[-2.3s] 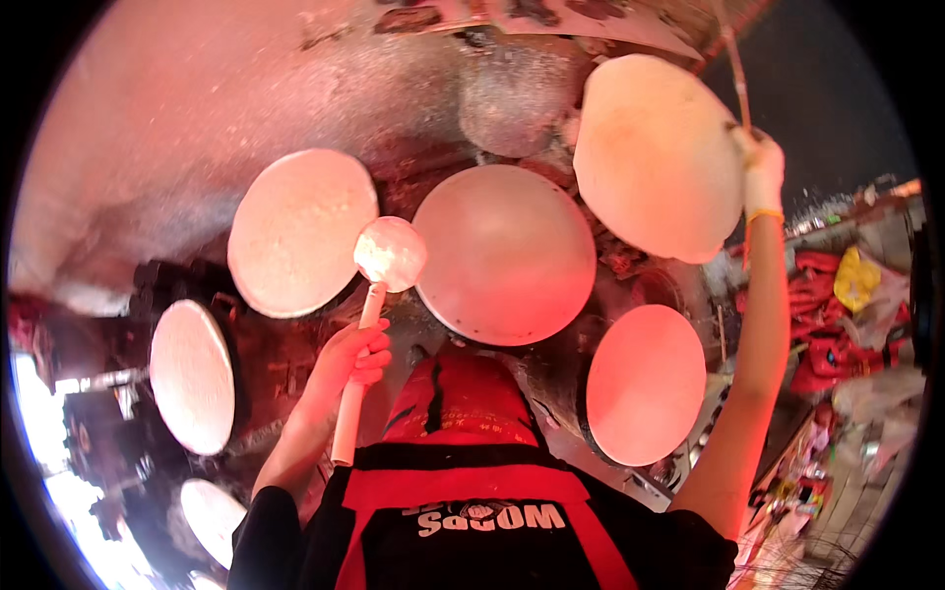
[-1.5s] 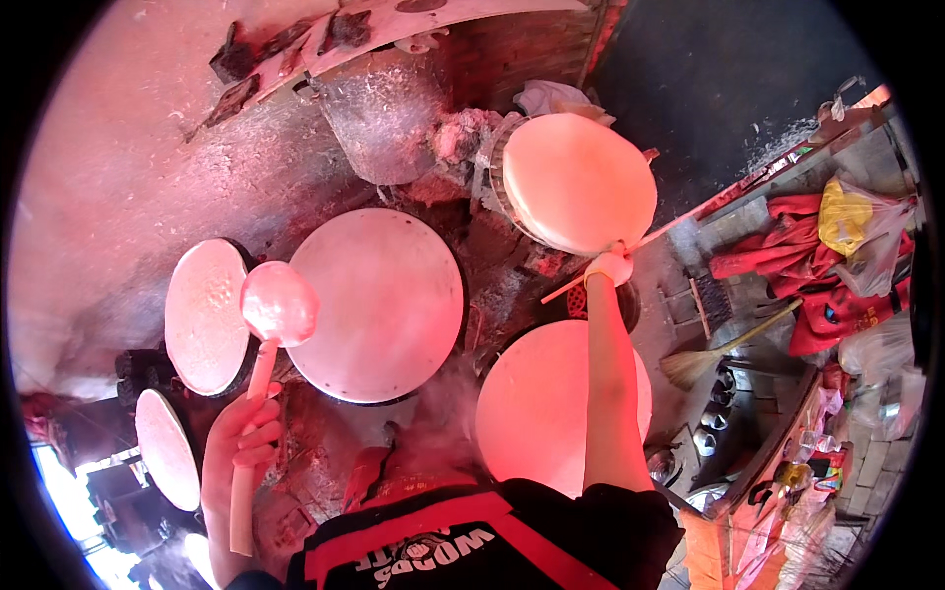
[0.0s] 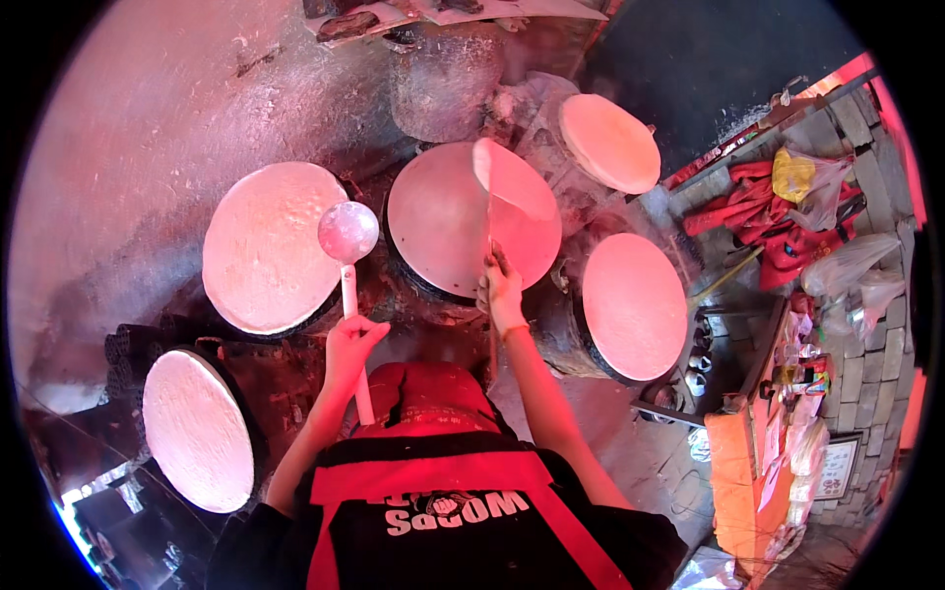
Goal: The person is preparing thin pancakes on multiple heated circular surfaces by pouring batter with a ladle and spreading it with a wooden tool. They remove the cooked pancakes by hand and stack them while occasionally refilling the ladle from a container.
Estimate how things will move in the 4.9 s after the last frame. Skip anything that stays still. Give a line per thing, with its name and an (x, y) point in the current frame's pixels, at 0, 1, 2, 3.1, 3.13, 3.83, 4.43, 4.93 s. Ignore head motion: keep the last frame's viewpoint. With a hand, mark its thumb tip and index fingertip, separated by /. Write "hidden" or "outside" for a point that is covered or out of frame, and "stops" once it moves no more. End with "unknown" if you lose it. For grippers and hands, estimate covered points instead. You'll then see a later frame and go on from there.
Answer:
metal ladle with pale handle: (349, 280) (389, 362) (424, 405) (342, 487) (344, 483) (405, 433) (446, 400) (444, 379)
long wooden spreader stick: (490, 243) (494, 232) (524, 262) (420, 295) (430, 301) (522, 303) (545, 237) (494, 268)
left hand: (381, 325)/(381, 335) (427, 367)/(427, 374) (438, 409)/(450, 400) (361, 497)/(371, 490) (361, 495)/(372, 487) (422, 445)/(436, 438) (451, 415)/(452, 403) (461, 404)/(457, 396)
right hand: (487, 263)/(491, 245) (518, 258)/(506, 248) (581, 286)/(567, 281) (428, 314)/(412, 324) (435, 319)/(426, 322) (522, 327)/(520, 320) (547, 250)/(537, 246) (509, 286)/(504, 272)

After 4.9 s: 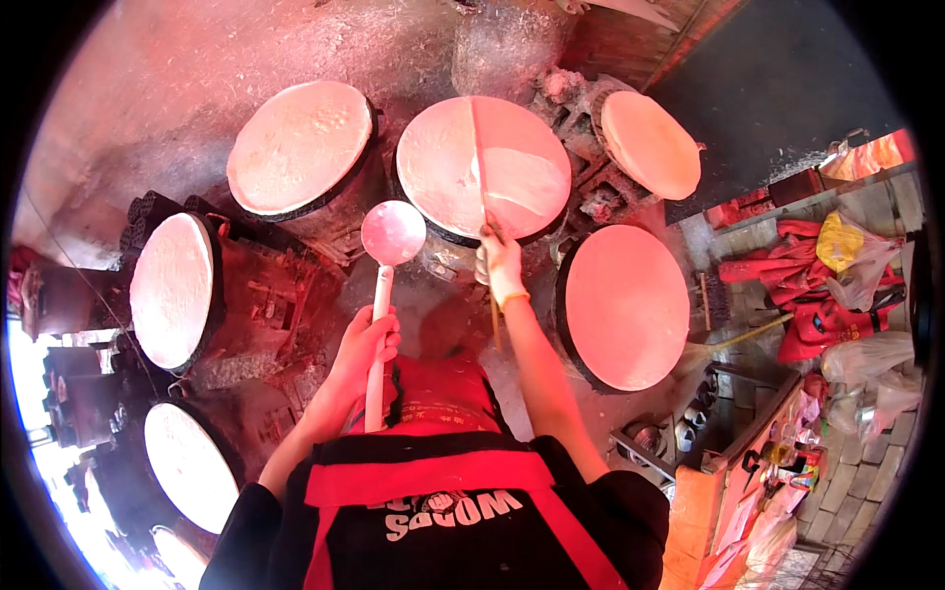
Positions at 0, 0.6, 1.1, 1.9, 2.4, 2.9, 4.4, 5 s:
metal ladle with pale handle: (384, 286) (393, 269) (440, 227) (354, 319) (292, 311) (204, 275) (228, 232) (293, 222)
long wooden spreader stick: (484, 214) (504, 233) (457, 243) (451, 276) (560, 232) hidden outside (685, 204)
thin round pancake: (300, 147) (300, 147) (300, 147) (300, 147) (300, 147) (295, 153) (418, 9) (648, 144)
left hand: (391, 317)/(392, 311) (397, 290)/(396, 294) (448, 225)/(444, 232) (358, 330)/(362, 333) (304, 319)/(305, 325) (212, 283)/(216, 281) (230, 245)/(238, 239) (275, 239)/(297, 227)
right hand: (492, 234)/(495, 222) (513, 270)/(511, 254) (473, 297)/(471, 285) (484, 333)/(488, 305) (536, 242)/(535, 240) (340, 193)/(349, 185) outside (681, 190)/(681, 195)

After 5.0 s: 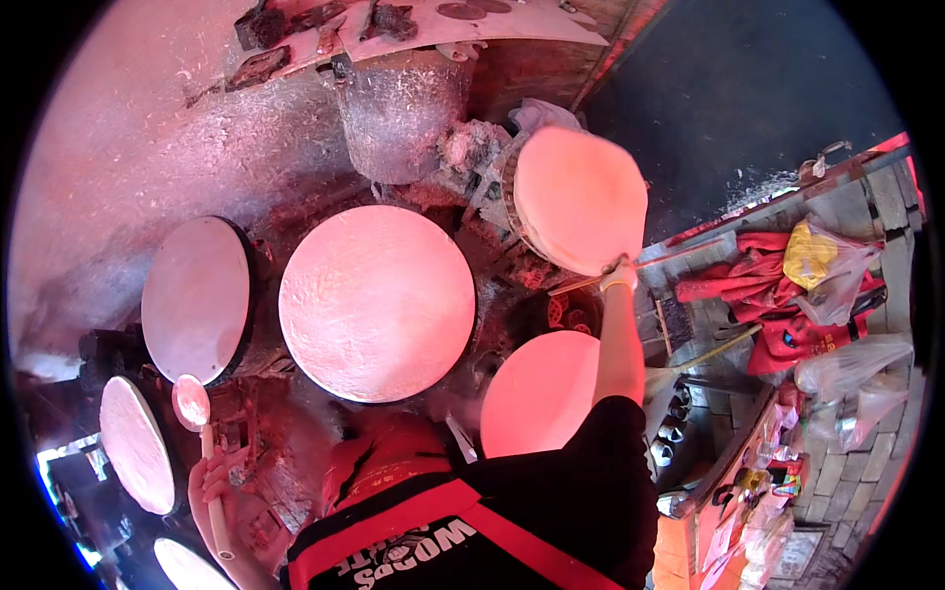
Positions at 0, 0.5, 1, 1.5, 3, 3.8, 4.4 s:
metal ladle with pale handle: (207, 442) (199, 472) (199, 514) (242, 580) outside outside (168, 495)
long wooden spreader stick: (628, 268) (573, 277) (282, 307) (272, 313) outside outside (223, 424)
left hand: (199, 463)/(211, 447) (204, 495)/(210, 481) (209, 524)/(209, 514) (251, 589)/(250, 576) outside outside (182, 504)/(185, 503)
right hand: (622, 252)/(622, 259) (552, 267)/(547, 263) (269, 337)/(272, 314) (267, 336)/(266, 328) outside outside (288, 447)/(266, 427)

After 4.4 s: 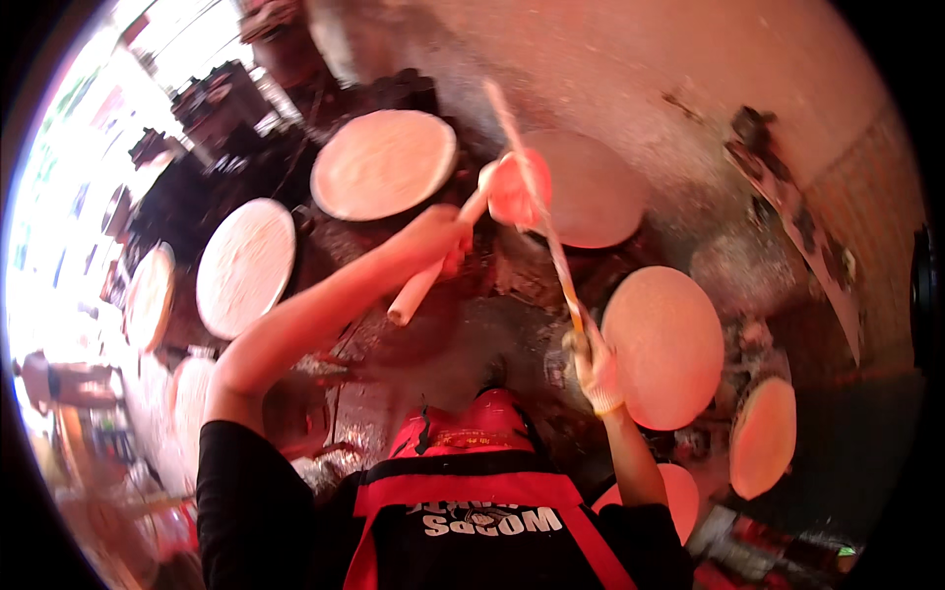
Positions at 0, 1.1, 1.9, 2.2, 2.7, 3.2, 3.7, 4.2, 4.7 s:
metal ladle with pale handle: (470, 215) (582, 127) (457, 171) (446, 175) (449, 194) (452, 218) (461, 210) (397, 221) (349, 244)
long wooden spreader stick: (561, 265) (610, 243) (591, 209) (579, 195) (583, 201) (604, 215) (613, 230) (545, 231) (514, 224)
left hand: (469, 235)/(466, 239) (578, 143)/(576, 147) (452, 184)/(448, 208) (448, 188)/(461, 210) (458, 209)/(472, 218) (464, 234)/(475, 241) (468, 225)/(480, 235) (395, 240)/(409, 249) (350, 268)/(365, 272)
right hand: (578, 337)/(582, 309) (596, 252)/(608, 249) (586, 207)/(596, 205) (584, 204)/(583, 201) (601, 229)/(596, 224) (630, 235)/(622, 230) (620, 244)/(616, 241) (526, 259)/(524, 252) (501, 234)/(515, 229)

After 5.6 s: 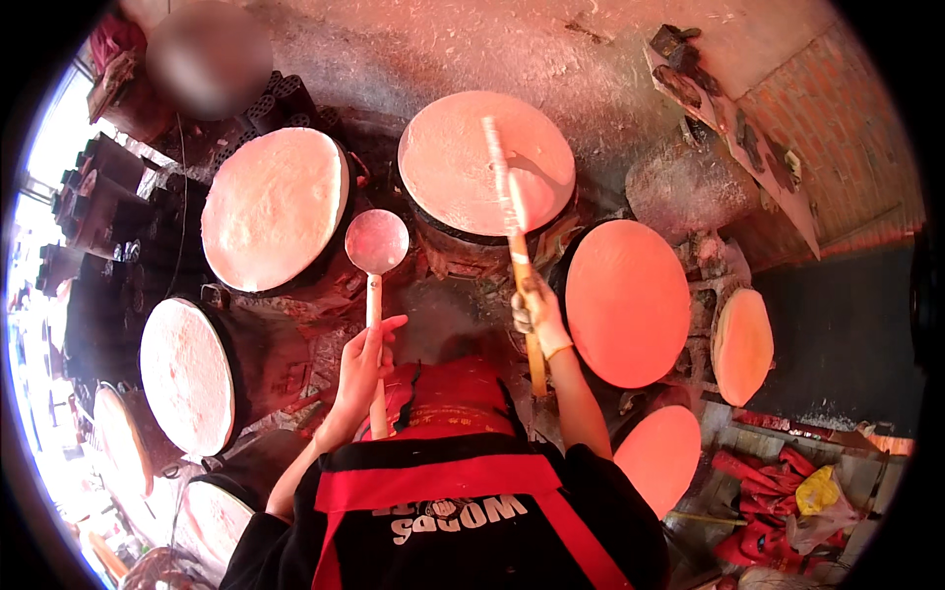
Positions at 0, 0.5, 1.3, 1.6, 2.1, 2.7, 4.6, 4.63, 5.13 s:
metal ladle with pale handle: (374, 299) (407, 287) (467, 212) (446, 210) (334, 316) (212, 434) (199, 587) (196, 585) (147, 470)
long wooden spreader stick: (518, 248) (566, 240) (515, 247) (565, 245) (494, 285) (210, 268) (125, 393) (123, 389) (200, 276)
thin round pancake: (275, 208) (275, 208) (275, 208) (275, 208) (275, 208) (271, 206) (126, 452) (123, 448) (120, 437)
left hand: (378, 321)/(399, 316) (417, 309)/(416, 313) (484, 226)/(479, 230) (448, 223)/(451, 232) (350, 334)/(342, 337) (220, 435)/(224, 440) outside/(205, 584) (201, 587)/(202, 582) (153, 471)/(157, 472)
right hand: (526, 277)/(524, 265) (557, 255)/(558, 242) (515, 276)/(516, 264) (559, 254)/(552, 247) (503, 320)/(510, 301) (222, 280)/(229, 243) (132, 412)/(142, 404) (130, 409)/(141, 401) (221, 290)/(229, 295)

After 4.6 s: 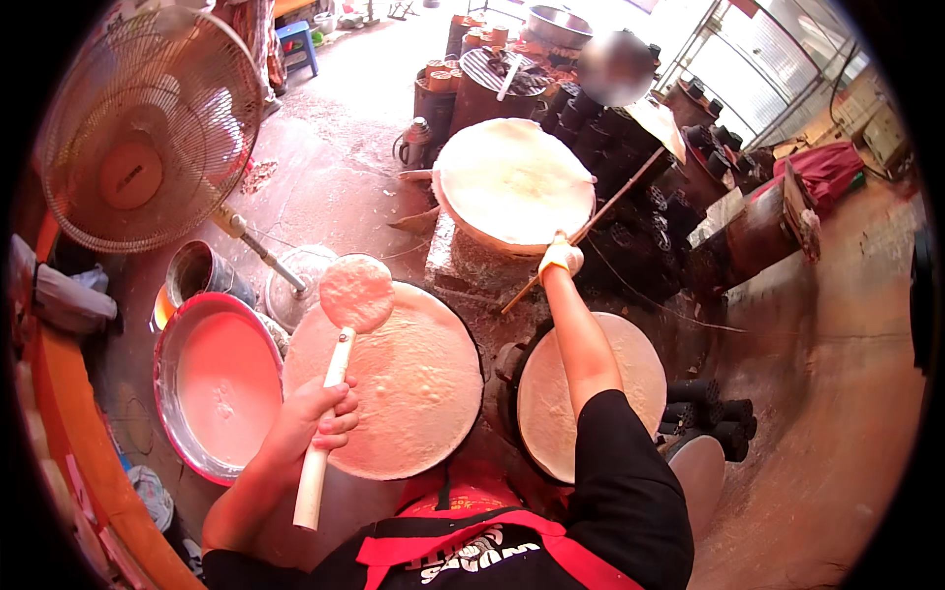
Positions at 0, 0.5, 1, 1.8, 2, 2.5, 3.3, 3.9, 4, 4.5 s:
metal ladle with pale handle: (340, 358) (620, 488) (722, 535) (703, 503) (660, 517) (612, 524) (580, 553) (567, 578) (567, 581) (598, 557)
long wooden spreader stick: (585, 230) (688, 495) (692, 577) (662, 554) (679, 528) (667, 546) (678, 532) (688, 539) (703, 522) (673, 550)
thin round pancake: (515, 181) (533, 191) stops
left hand: (342, 388)/(350, 384) (617, 501)/(611, 503) (714, 542)/(718, 531) (698, 511)/(692, 510) (649, 543)/(644, 539) (604, 540)/(589, 548) (577, 558)/(577, 566) (564, 584)/(566, 587) (564, 586)/(566, 589) (592, 564)/(586, 570)
right hand: (559, 229)/(559, 247) (673, 522)/(662, 511) outside/(684, 586) (651, 559)/(655, 553) (675, 529)/(675, 526) (661, 551)/(667, 545) (675, 552)/(674, 539) (689, 552)/(686, 542) (694, 541)/(691, 530) (664, 564)/(663, 556)

